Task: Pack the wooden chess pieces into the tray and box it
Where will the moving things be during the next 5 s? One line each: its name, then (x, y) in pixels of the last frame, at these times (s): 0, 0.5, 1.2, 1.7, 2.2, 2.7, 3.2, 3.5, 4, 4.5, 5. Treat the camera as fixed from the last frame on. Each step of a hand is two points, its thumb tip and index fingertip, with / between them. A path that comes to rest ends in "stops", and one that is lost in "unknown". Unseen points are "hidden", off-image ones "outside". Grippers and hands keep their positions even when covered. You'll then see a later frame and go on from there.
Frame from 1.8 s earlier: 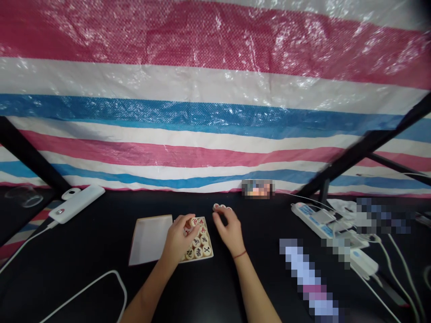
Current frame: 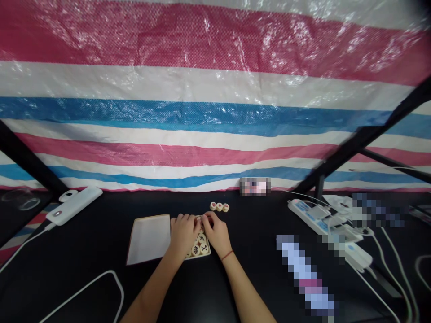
round wooden chess piece, red character: hidden (198, 215) (231, 208) (230, 208) hidden hidden hidden hidden hidden hidden hidden
round wooden chess piece, red character: hidden (195, 218) (182, 209) (197, 217) (232, 207) stops
left hand: (197, 220)/(196, 224) (198, 216)/(196, 217) (186, 212)/(183, 204) (195, 223)/(199, 215) (187, 243)/(186, 217) (184, 266)/(192, 223) (180, 232)/(182, 219) (174, 225)/(176, 227) (176, 229)/(177, 230) (178, 228)/(180, 229) (181, 218)/(180, 215)
right hand: (204, 216)/(201, 218) (199, 222)/(197, 213) (232, 209)/(232, 209) (200, 221)/(198, 217) (234, 208)/(233, 206) (231, 210)/(232, 206) (201, 216)/(197, 221) (200, 217)/(197, 223) (202, 216)/(200, 226) (202, 217)/(199, 219) (200, 222)/(198, 215)

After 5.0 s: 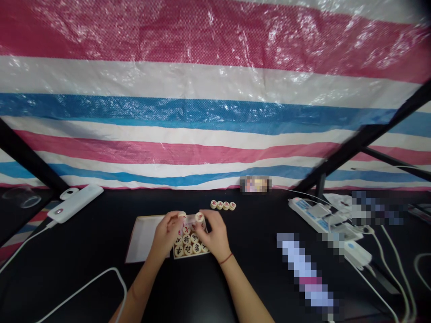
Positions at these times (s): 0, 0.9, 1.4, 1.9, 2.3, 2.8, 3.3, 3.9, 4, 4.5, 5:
round wooden chess piece, red character: (199, 217) (213, 212) (213, 212) hidden hidden hidden hidden hidden hidden hidden hidden
round wooden chess piece, red character: (182, 215) (188, 224) (221, 210) (214, 211) stops
round wooden chess piece, red character: hidden hidden hidden hidden hidden hidden hidden (193, 221) (204, 213) (221, 214) (220, 214)
round wooden chess piece, red character: hidden hidden hidden hidden hidden hidden hidden (187, 220) (182, 215) (181, 217) (196, 222)
left hand: (183, 217)/(182, 213) (188, 227)/(188, 221) (189, 226)/(192, 218) (186, 224)/(191, 223) (185, 224)/(190, 223) (177, 223)/(183, 221) (187, 228)/(188, 229) (187, 220)/(187, 218) (183, 218)/(182, 213) (185, 220)/(183, 211) (193, 230)/(196, 218)
right hand: (202, 221)/(200, 213) (197, 223)/(198, 217) (219, 212)/(219, 209) (214, 214)/(214, 213) (213, 213)/(213, 211) (214, 213)/(210, 211) (203, 217)/(198, 222) (196, 226)/(193, 218) (207, 219)/(206, 213) (222, 216)/(224, 212) (200, 225)/(199, 220)

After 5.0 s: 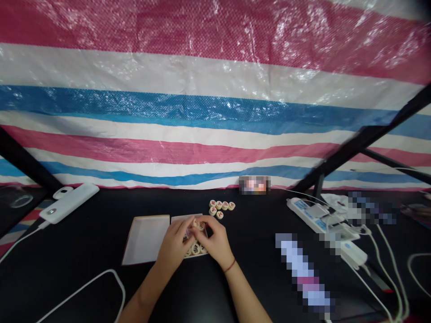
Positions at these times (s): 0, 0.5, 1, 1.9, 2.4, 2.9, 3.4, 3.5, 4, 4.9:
round wooden chess piece, red character: (195, 223) (220, 213) stops
round wooden chess piece, red character: hidden hidden hidden hidden (202, 221) (229, 214) (228, 212) (228, 212) (228, 212) hidden
round wooden chess piece, red character: hidden hidden hidden hidden (193, 219) (181, 218) (195, 227) (196, 228) (232, 216) (227, 211)
left hand: (191, 231)/(195, 219) (188, 226)/(191, 219) (188, 226)/(190, 221) (194, 225)/(193, 229) (192, 222)/(191, 218) (185, 219)/(184, 211) (192, 231)/(197, 221) (190, 231)/(198, 221) (191, 227)/(196, 223) (194, 221)/(193, 225)
right hand: (199, 226)/(198, 221) (221, 217)/(221, 215) (219, 215)/(220, 214) (203, 217)/(202, 220) (203, 224)/(202, 216) (229, 217)/(227, 215) (196, 231)/(196, 223) (193, 233)/(193, 225) (231, 217)/(233, 214) (213, 221)/(210, 220)

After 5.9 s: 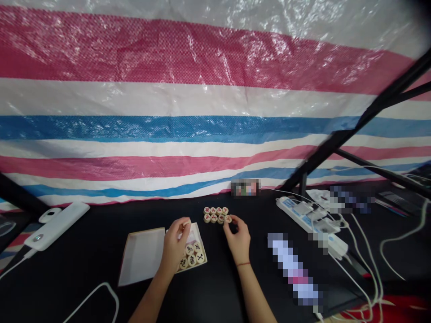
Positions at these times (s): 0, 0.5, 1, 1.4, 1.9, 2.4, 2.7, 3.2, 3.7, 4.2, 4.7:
round wooden chess piece, red character: (184, 226) (190, 228) (200, 234) (231, 220) (228, 218) stops
round wooden chess piece, black character: hidden hidden hidden hidden hidden hidden hidden hidden hidden (196, 231) (211, 229)
round wooden chess piece, black character: hidden hidden hidden hidden hidden hidden hidden hidden hidden (190, 228) (174, 221)
left hand: (189, 225)/(188, 220) (194, 231)/(194, 221) (195, 239)/(202, 225) (192, 238)/(197, 234) (191, 236)/(196, 236) (173, 237)/(177, 238) (173, 244)/(176, 248) (176, 251)/(177, 255) (175, 249)/(176, 250) (195, 226)/(195, 225) (181, 224)/(177, 216)
right hand: (226, 222)/(229, 217) (228, 222)/(227, 221) (202, 237)/(202, 230) (231, 222)/(232, 219) (228, 221)/(229, 218) (206, 229)/(202, 230) (201, 233)/(195, 233) (202, 235)/(196, 234) (201, 237)/(195, 236) (195, 237)/(192, 229) (211, 230)/(211, 227)

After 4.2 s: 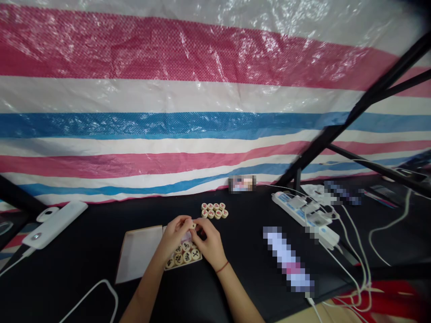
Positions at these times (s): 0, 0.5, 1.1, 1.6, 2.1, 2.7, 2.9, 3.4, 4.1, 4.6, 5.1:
round wooden chess piece, black character: (193, 225) (208, 224) (204, 223) (204, 223) hidden hidden hidden hidden hidden hidden hidden
round wooden chess piece, black character: (188, 223) (172, 217) (192, 231) (212, 222) (205, 220) stops
round wooden chess piece, black character: hidden hidden hidden hidden hidden hidden hidden hidden hidden (174, 233) (193, 234)
left hand: (193, 220)/(193, 220) (179, 219)/(175, 212) (189, 236)/(197, 225) (171, 228)/(176, 223) (170, 229)/(175, 227) (179, 244)/(179, 251) (176, 244)/(181, 247) (177, 244)/(179, 249) (177, 246)/(178, 250) (177, 235)/(178, 235) (181, 230)/(181, 229)
right hand: (193, 231)/(189, 223) (209, 225)/(209, 222) (193, 235)/(194, 230) (212, 225)/(213, 220) (206, 225)/(206, 222) (191, 229)/(190, 237) (192, 229)/(190, 237) (192, 229)/(190, 237) (192, 228)/(191, 237) (192, 234)/(189, 228) (195, 238)/(194, 230)

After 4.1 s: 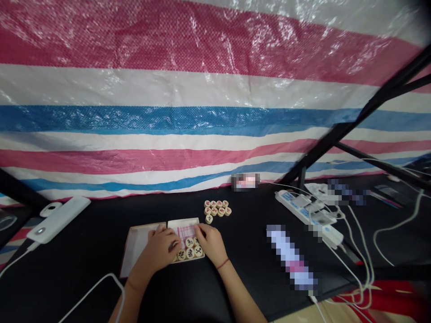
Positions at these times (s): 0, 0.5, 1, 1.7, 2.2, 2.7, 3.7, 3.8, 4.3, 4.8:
round wooden chess piece, black character: hidden (178, 230) (197, 232) (217, 219) hidden hidden hidden hidden hidden hidden
round wooden chess piece, black character: hidden hidden (183, 229) (190, 233) (217, 222) (217, 218) stops
round wooden chess piece, black character: hidden hidden hidden hidden hidden hidden hidden hidden (194, 234) (225, 221)
round wooden chess piece, black character: hidden hidden hidden hidden hidden hidden hidden hidden (189, 233) (180, 225)
left hand: (180, 243)/(181, 247) (181, 232)/(182, 232) (184, 227)/(184, 226) (191, 237)/(192, 228) (192, 238)/(195, 228) (190, 236)/(194, 232) (189, 239)/(191, 242) (190, 240)/(191, 243) (190, 230)/(193, 229) (184, 228)/(184, 221)
right hand: (196, 226)/(194, 234) (195, 232)/(192, 226) (199, 235)/(197, 228) (206, 231)/(205, 224) (215, 226)/(215, 219) (218, 223)/(217, 218) (197, 228)/(194, 234) (197, 228)/(194, 236) (192, 240)/(190, 230) (224, 222)/(225, 218)

